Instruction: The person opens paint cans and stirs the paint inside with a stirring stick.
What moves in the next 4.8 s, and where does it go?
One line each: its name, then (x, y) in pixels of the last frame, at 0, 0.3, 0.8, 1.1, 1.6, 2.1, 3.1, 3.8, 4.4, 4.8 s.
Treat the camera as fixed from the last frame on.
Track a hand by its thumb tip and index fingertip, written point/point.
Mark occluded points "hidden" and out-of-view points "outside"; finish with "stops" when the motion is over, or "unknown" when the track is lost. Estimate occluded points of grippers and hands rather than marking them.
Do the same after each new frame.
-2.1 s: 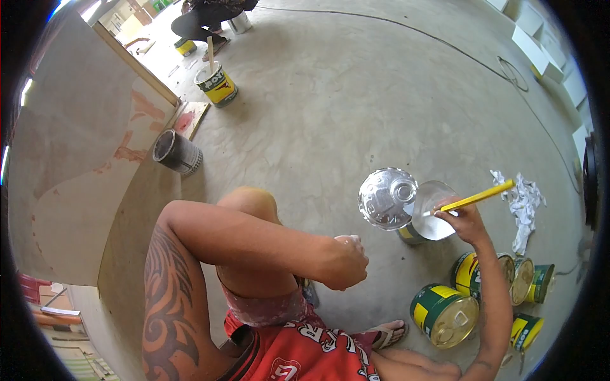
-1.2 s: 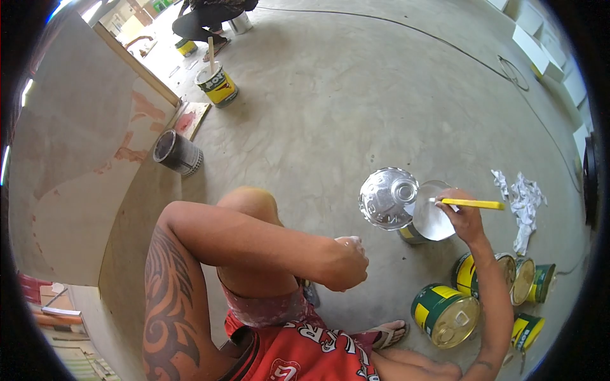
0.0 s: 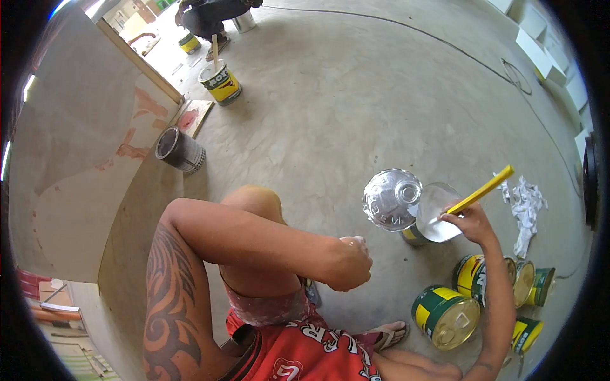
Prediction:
right hand: (446, 216)/(447, 211) (445, 207)/(448, 200) (447, 204)/(450, 199) (448, 217)/(451, 213) (446, 216)/(447, 211) (446, 216)/(447, 212) (452, 214)/(451, 210) (451, 202)/(450, 197) (453, 210)/(452, 206) (450, 210)/(450, 206)

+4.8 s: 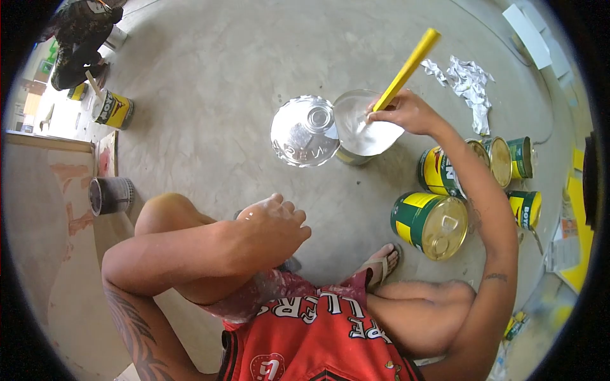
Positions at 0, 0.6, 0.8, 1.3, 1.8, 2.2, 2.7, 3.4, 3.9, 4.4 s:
yellow wooden stirring stick: (386, 98) (387, 97) (381, 96) (374, 105) (386, 82) (408, 85) (449, 78) (463, 75) (465, 73) (467, 71)
right hand: (373, 115)/(371, 111) (378, 116)/(379, 113) (365, 110)/(364, 104) (371, 125)/(369, 118) (368, 99)/(368, 91) (396, 101)/(398, 101) (457, 67)/(450, 69) (486, 65)/(481, 67) stops

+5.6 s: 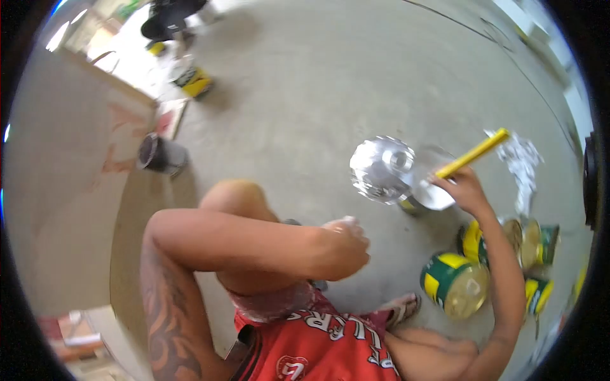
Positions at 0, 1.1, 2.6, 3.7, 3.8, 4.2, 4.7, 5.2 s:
yellow wooden stirring stick: (452, 168) (459, 170) (458, 168) (462, 160) (461, 154) (461, 161) stops
right hand: (435, 180)/(435, 175) (446, 178)/(447, 173) (443, 183)/(443, 177) (448, 179)/(449, 173) (446, 171)/(448, 164) (448, 179)/(449, 173) stops

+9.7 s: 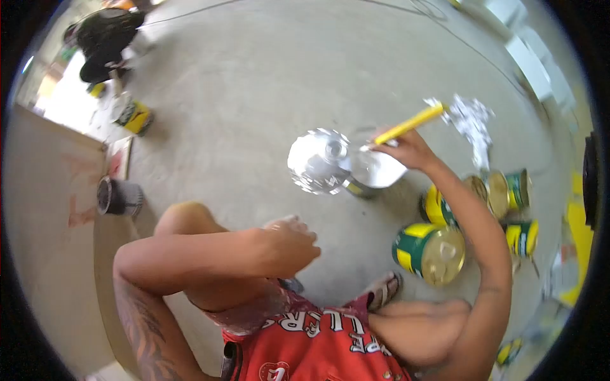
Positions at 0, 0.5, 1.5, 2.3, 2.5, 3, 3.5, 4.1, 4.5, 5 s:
yellow wooden stirring stick: (390, 135) (394, 134) (338, 125) stops
green and yellow can with gold top: (429, 253) (429, 253) (429, 253) (431, 251) (431, 250) (429, 254) (436, 232) (427, 211) (433, 210) (417, 198)
left hand: (290, 265)/(302, 257) (285, 272)/(304, 258) (294, 261)/(305, 253) (391, 247)/(396, 241) (393, 255)/(399, 245) (395, 246)/(397, 238) (406, 251)/(402, 227) (404, 230)/(408, 229) (386, 204)/(412, 207) (295, 114)/(330, 105)
right hand: (375, 148)/(375, 143) (379, 152)/(377, 146) (368, 141)/(366, 135) (425, 286)/(447, 245) (430, 278)/(449, 245) (441, 260)/(448, 255) (446, 231)/(460, 221) (413, 176)/(421, 171) (395, 156)/(415, 161) (377, 144)/(396, 148)

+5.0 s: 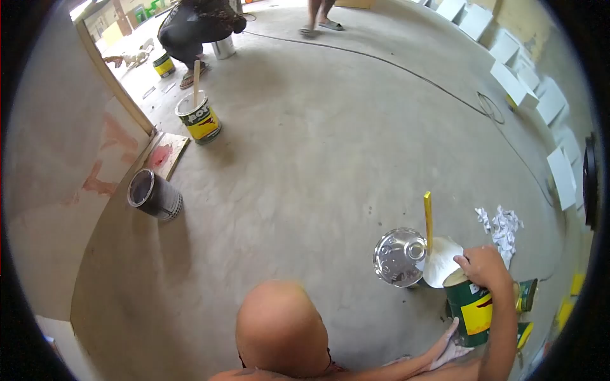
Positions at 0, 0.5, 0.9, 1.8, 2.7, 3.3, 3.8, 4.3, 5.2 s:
left hand: (412, 219)/(434, 217) (449, 289)/(472, 289) (457, 315)/(474, 319) (459, 314)/(477, 322) (459, 315)/(480, 323) (404, 264)/(432, 255) (460, 318)/(478, 325) (459, 316)/(478, 326) (455, 320)/(465, 326)

